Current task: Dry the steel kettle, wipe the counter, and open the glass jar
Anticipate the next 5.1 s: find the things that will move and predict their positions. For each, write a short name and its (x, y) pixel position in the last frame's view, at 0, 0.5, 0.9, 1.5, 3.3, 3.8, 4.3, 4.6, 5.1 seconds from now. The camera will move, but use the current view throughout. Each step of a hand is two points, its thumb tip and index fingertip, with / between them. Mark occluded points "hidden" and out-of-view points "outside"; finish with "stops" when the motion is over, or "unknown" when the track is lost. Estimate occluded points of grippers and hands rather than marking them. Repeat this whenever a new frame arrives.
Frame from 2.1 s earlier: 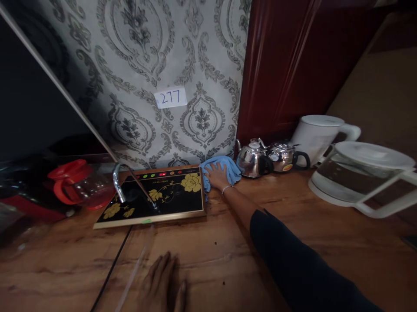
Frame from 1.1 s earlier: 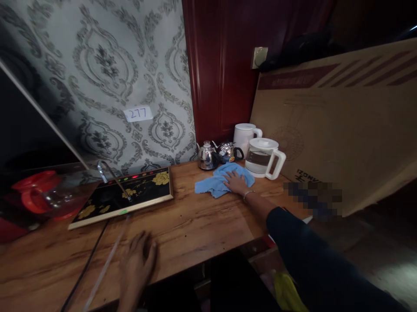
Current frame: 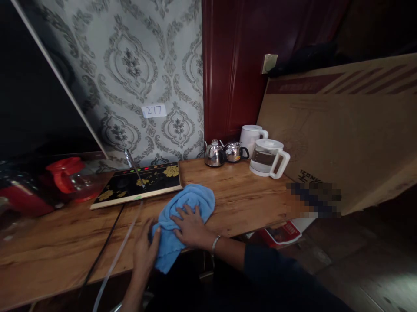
blue cloth: (184, 219) (167, 223) (196, 221) (260, 197) stops
clear glass jar with handle: hidden hidden hidden outside outside (3, 235) (58, 244) (115, 254) (143, 253)
green jar lid: hidden hidden hidden outside outside outside (43, 216) (100, 216) (143, 211)
left hand: (157, 228)/(155, 220) (155, 238)/(150, 225) (158, 236)/(155, 225) (151, 239)/(149, 230) outside unknown
right hand: (172, 232)/(169, 218) (158, 236)/(149, 228) (199, 226)/(189, 217) (250, 200)/(244, 192) unknown

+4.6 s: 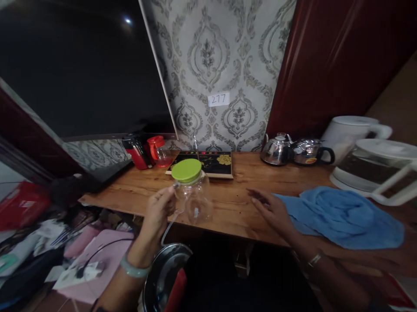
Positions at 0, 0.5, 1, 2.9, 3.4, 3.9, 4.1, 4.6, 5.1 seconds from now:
clear glass jar with handle: (194, 198) (218, 202) (220, 199) (227, 197) (218, 199) (207, 204) (205, 204) (208, 199) (209, 195)
green jar lid: (187, 170) (216, 174) (209, 175) (218, 177) (211, 179) (208, 181) (208, 179) (217, 168) hidden
left hand: (176, 187)/(166, 204) (203, 189)/(196, 202) (199, 191)/(193, 203) (195, 189)/(190, 196) (203, 192)/(191, 203) stops
right hand: (252, 198)/(246, 190) (210, 184)/(208, 163) (192, 182)/(198, 173) (203, 187)/(196, 179) (200, 186)/(202, 176) (202, 188)/(199, 174) (200, 185)/(202, 177) (218, 172)/(210, 160) unknown

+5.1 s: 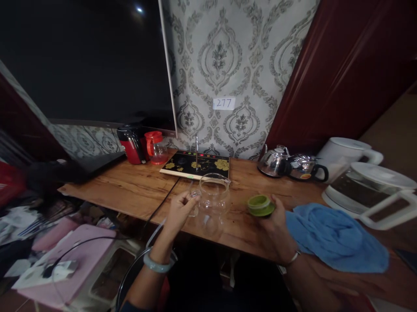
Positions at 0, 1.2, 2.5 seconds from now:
clear glass jar with handle: (212, 205) (205, 199) (199, 183)
left hand: (200, 196)/(187, 207) (188, 203)/(191, 205) (200, 202)/(186, 190)

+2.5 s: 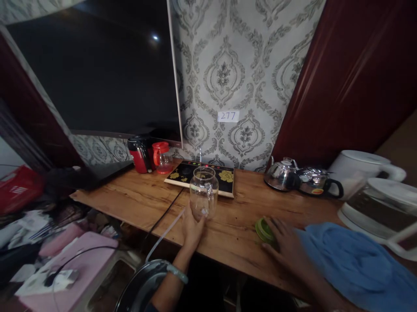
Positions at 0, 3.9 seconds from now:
clear glass jar with handle: (204, 194) (204, 203)
left hand: (204, 214)/(190, 201) (190, 167)/(193, 165)
right hand: (267, 240)/(265, 220) (255, 255)/(246, 242)

